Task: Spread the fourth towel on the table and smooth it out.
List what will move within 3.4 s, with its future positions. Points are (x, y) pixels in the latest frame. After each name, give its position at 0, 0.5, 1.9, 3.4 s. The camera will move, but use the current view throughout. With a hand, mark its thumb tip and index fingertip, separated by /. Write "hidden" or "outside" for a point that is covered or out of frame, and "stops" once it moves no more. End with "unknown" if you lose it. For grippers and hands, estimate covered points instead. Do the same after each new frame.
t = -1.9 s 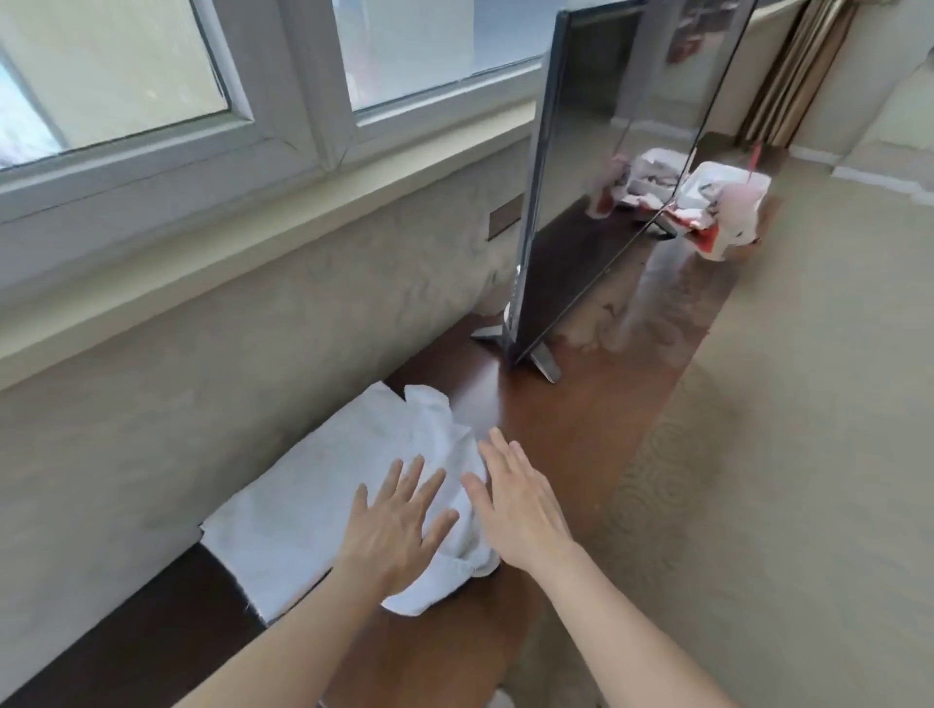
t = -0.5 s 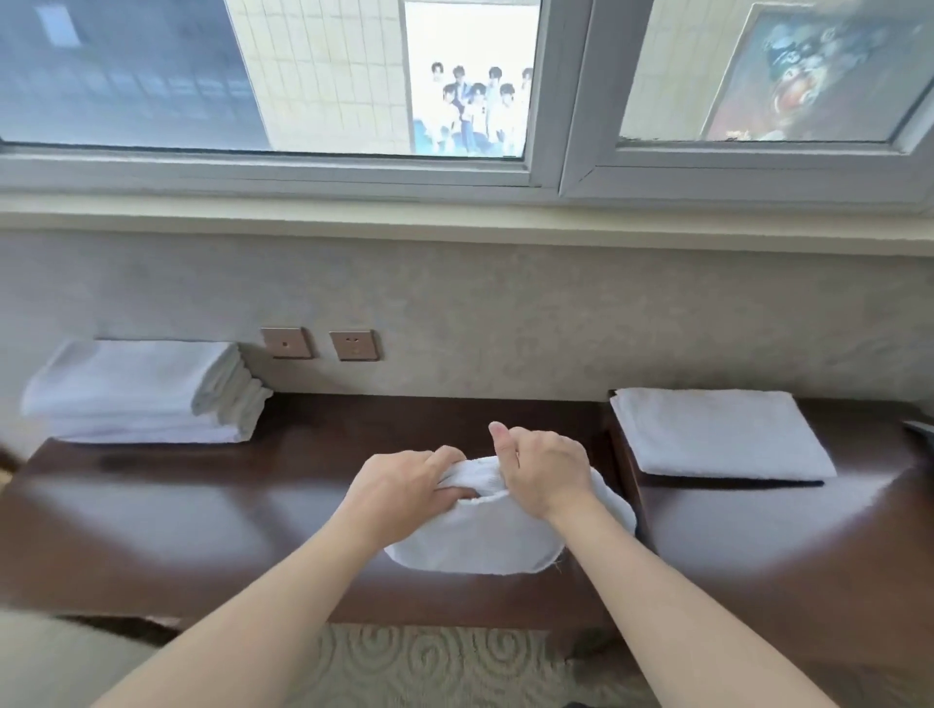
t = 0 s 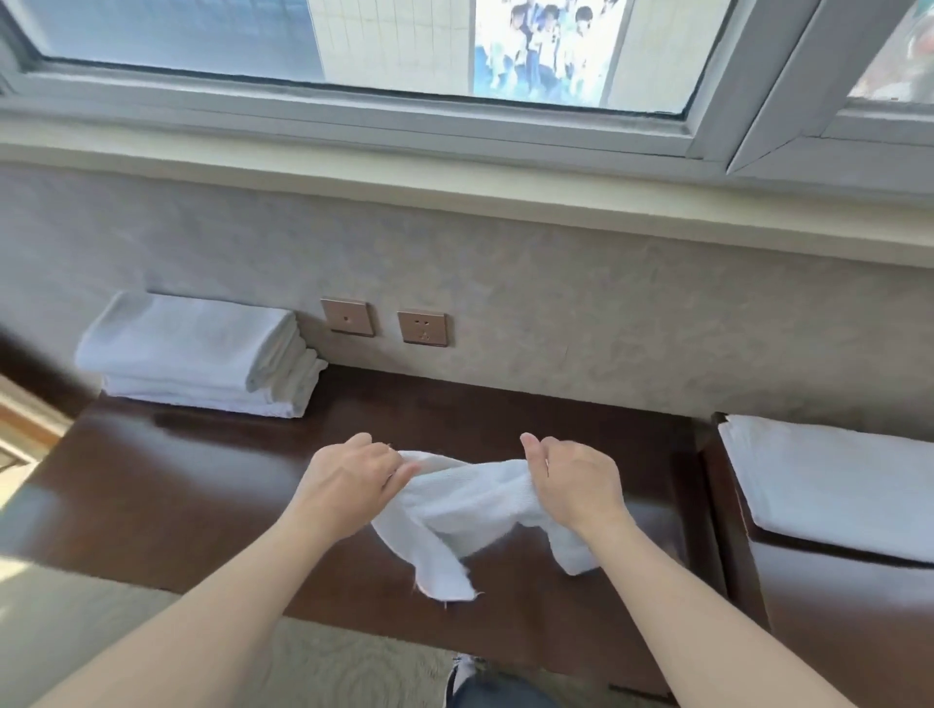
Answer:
white hand towel: (470, 505) (462, 430) (425, 445) (416, 452)
left hand: (414, 451)/(383, 482) (395, 456)/(392, 434) (329, 487)/(338, 458) (374, 490)/(385, 455)
right hand: (527, 435)/(546, 470) (443, 437)/(461, 446) (351, 416)/(349, 395) (379, 494)/(400, 469)

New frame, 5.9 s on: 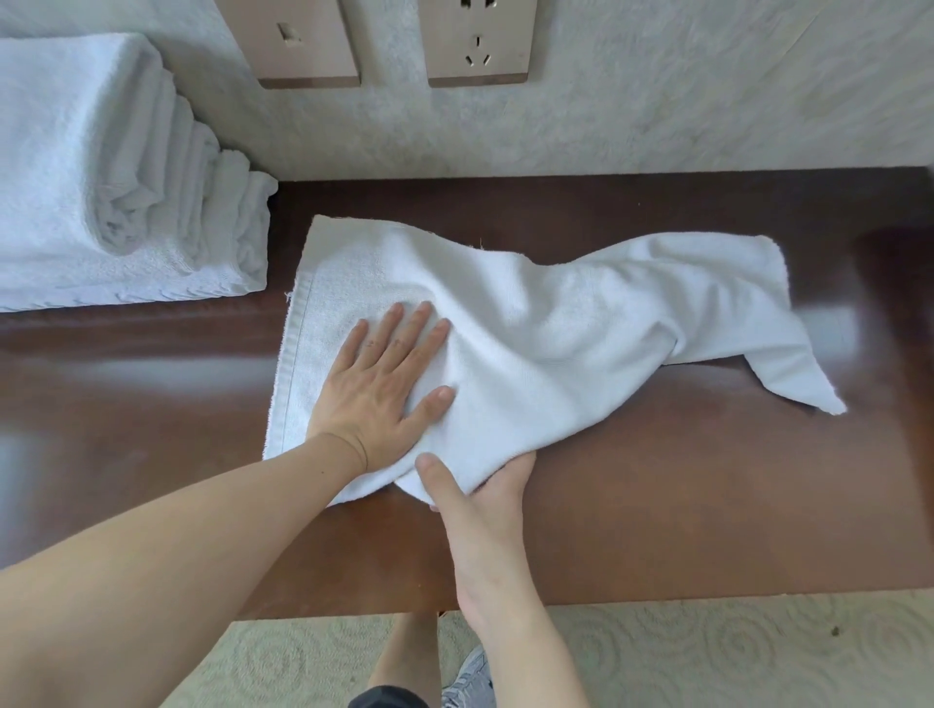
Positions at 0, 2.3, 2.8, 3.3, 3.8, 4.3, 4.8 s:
white hand towel: (528, 347) (524, 383) (533, 354) (542, 366) (542, 404) (538, 389) (530, 360)
left hand: (444, 380)/(438, 313) (452, 396)/(440, 321) (451, 396)/(441, 323) (451, 396)/(441, 325) (449, 398)/(441, 327) (448, 416)/(442, 335) (440, 402)/(417, 351)
right hand: (417, 464)/(490, 407) (810, 406)/(753, 374) unknown

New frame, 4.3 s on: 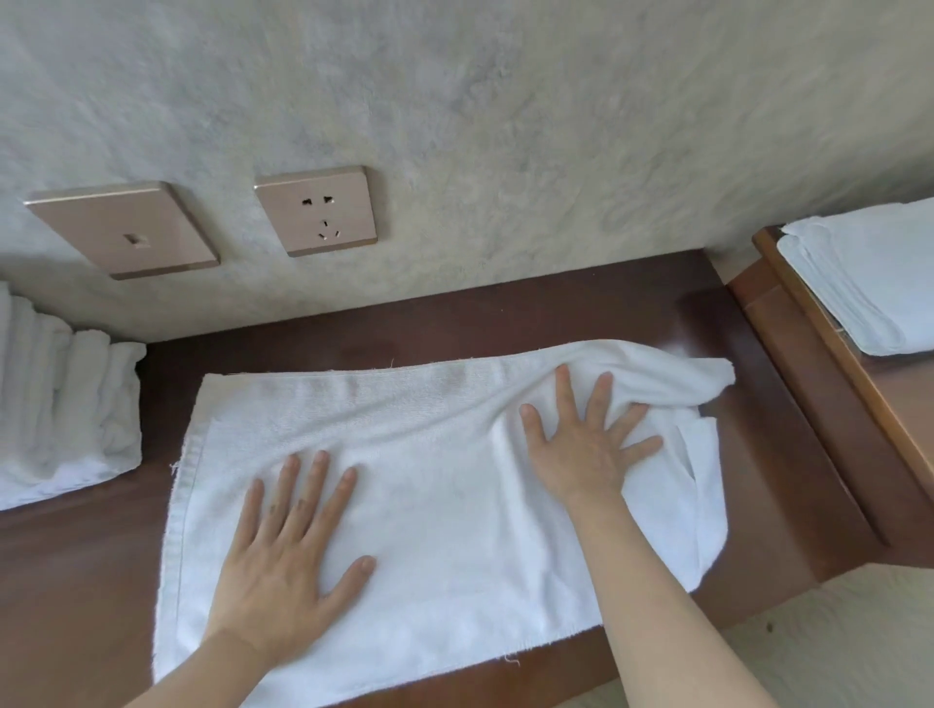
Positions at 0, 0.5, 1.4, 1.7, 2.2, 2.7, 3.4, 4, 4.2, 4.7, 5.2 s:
white hand towel: (445, 504) (432, 478) (506, 456) (524, 446) (530, 440) (523, 437) (523, 440) (516, 449) (506, 453) stops
left hand: (361, 556)/(342, 471) (348, 548)/(321, 491) (593, 413)/(586, 357) (592, 416)/(586, 359) (589, 410)/(580, 356) (586, 418)/(578, 359) (586, 417)/(578, 358) (590, 415)/(578, 354) (592, 419)/(580, 356) stops
right hand: (528, 404)/(568, 367) (508, 387)/(550, 342) (677, 446)/(699, 425) (718, 407)/(746, 394) (723, 405)/(729, 374) (643, 357)/(648, 320) (686, 345)/(698, 315) (644, 343)/(654, 312) (623, 427)/(627, 385) (642, 437)/(658, 393) (665, 407)/(687, 371)

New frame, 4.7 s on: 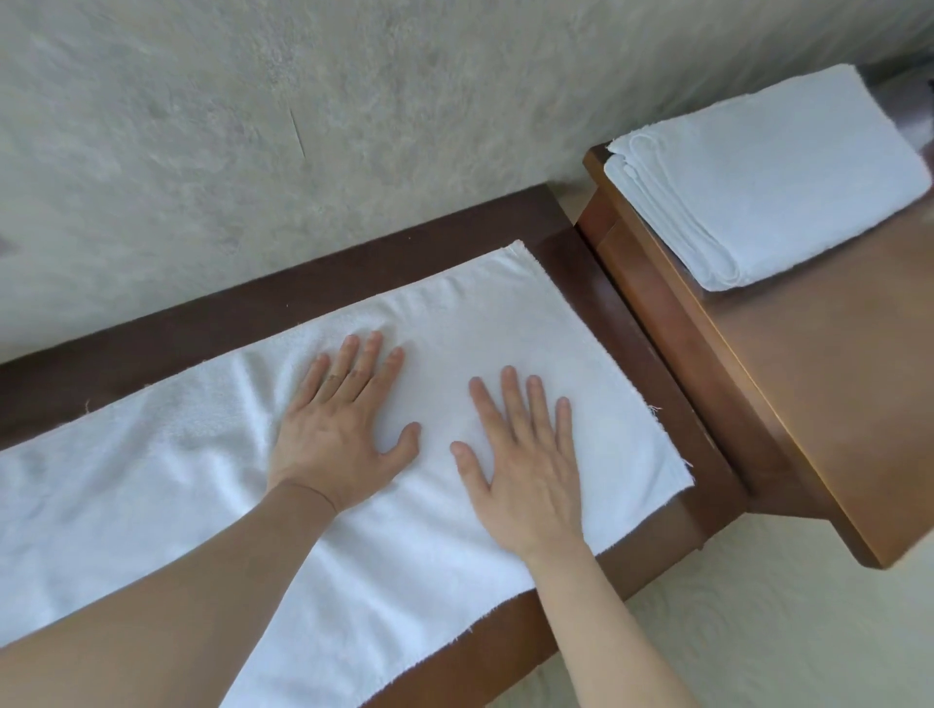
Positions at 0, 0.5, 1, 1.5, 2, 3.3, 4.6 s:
white hand towel: (270, 511) (272, 503) (267, 505) (254, 525) (287, 526) (281, 521) (271, 543)
left hand: (412, 422)/(390, 346) (412, 421)/(388, 345) (405, 415)/(369, 336) (373, 401)/(363, 346) (275, 469)/(224, 412) (112, 637)/(69, 557) outside/(44, 629)
right hand: (465, 438)/(486, 377) (485, 396)/(517, 343) (438, 328)/(463, 282) (395, 369)/(404, 316) (383, 370)/(393, 315) (193, 464)/(212, 389) (165, 647)/(174, 552)

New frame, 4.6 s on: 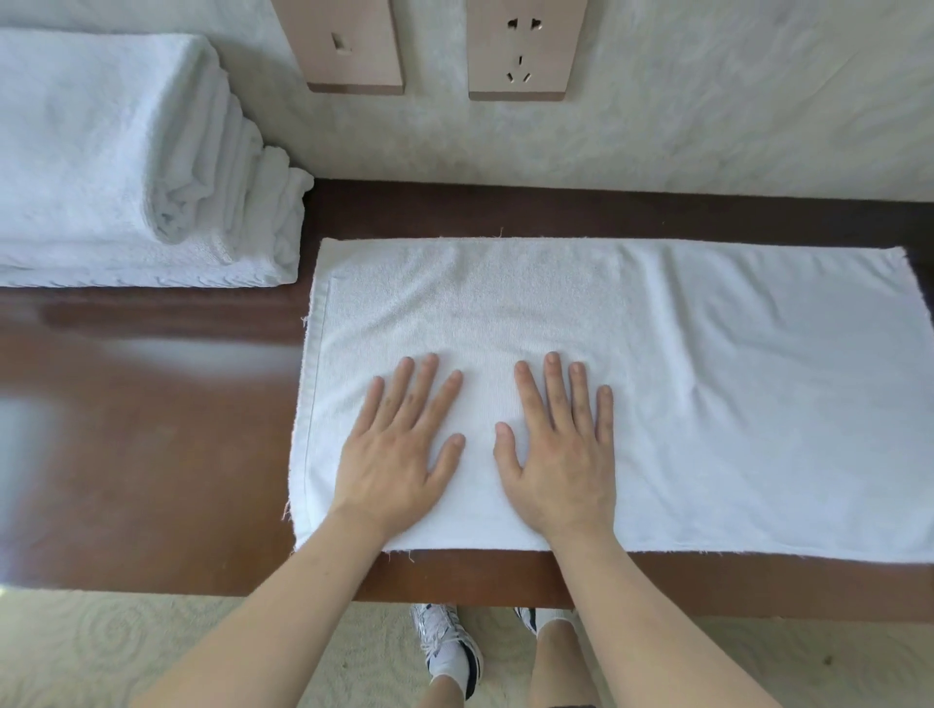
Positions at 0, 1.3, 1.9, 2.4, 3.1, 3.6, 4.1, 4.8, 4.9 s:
white hand towel: (620, 394) (606, 388) (619, 389) (609, 387) (607, 389) (613, 388) (608, 389) (586, 388) (587, 385)
left hand: (454, 434)/(448, 371) (519, 280)/(513, 232) (482, 405)/(475, 350) stops
right hand: (509, 426)/(533, 366) (505, 432)/(528, 371) (518, 421)/(528, 368) (655, 337)/(678, 292) (823, 282)/(851, 252) (741, 385)/(764, 336) outside (924, 401)/outside (925, 399)/outside

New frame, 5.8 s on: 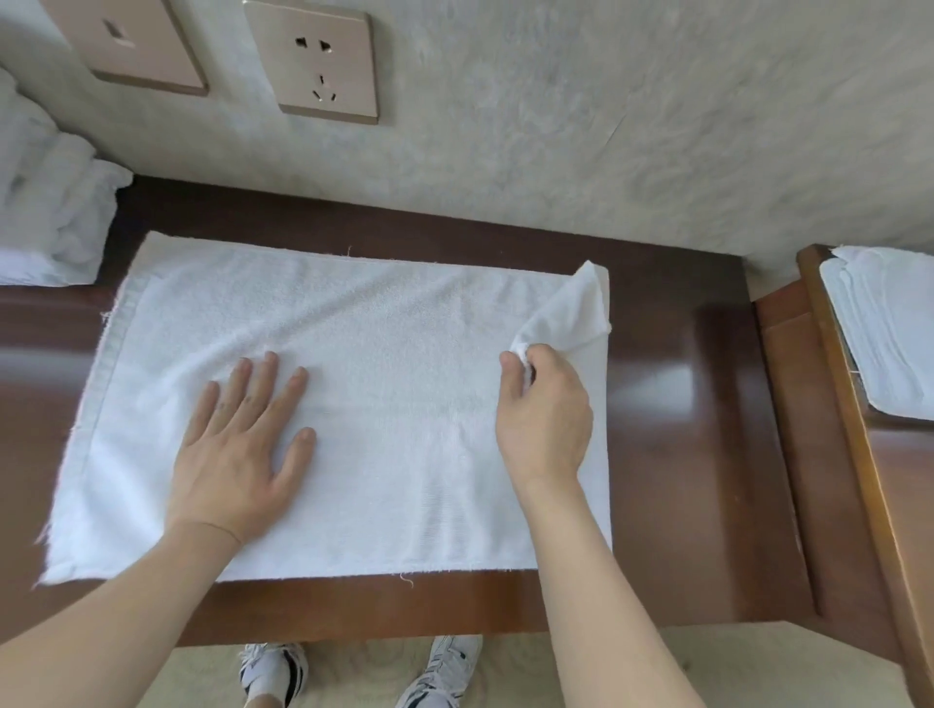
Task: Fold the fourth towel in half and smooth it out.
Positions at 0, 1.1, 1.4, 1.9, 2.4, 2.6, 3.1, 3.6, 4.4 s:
white hand towel: (358, 406) (204, 397) (207, 399) (212, 395) (228, 409) (219, 418) (238, 425) (224, 447) (272, 409)
left hand: (301, 426)/(294, 366) (19, 403)/(43, 402) (56, 431)/(48, 456) (51, 469)/(69, 464) (23, 539)/(38, 550) outside/(23, 559) (143, 611)/(136, 573) (107, 602)/(99, 608) (195, 383)/(216, 297)
right hand: (516, 350)/(519, 373) (78, 331)/(58, 332) (126, 312)/(97, 285) (140, 347)/(137, 343) (247, 489)/(255, 481) (275, 532)/(308, 512) (337, 560)/(333, 558) (317, 598)/(334, 594) (271, 333)/(289, 286)

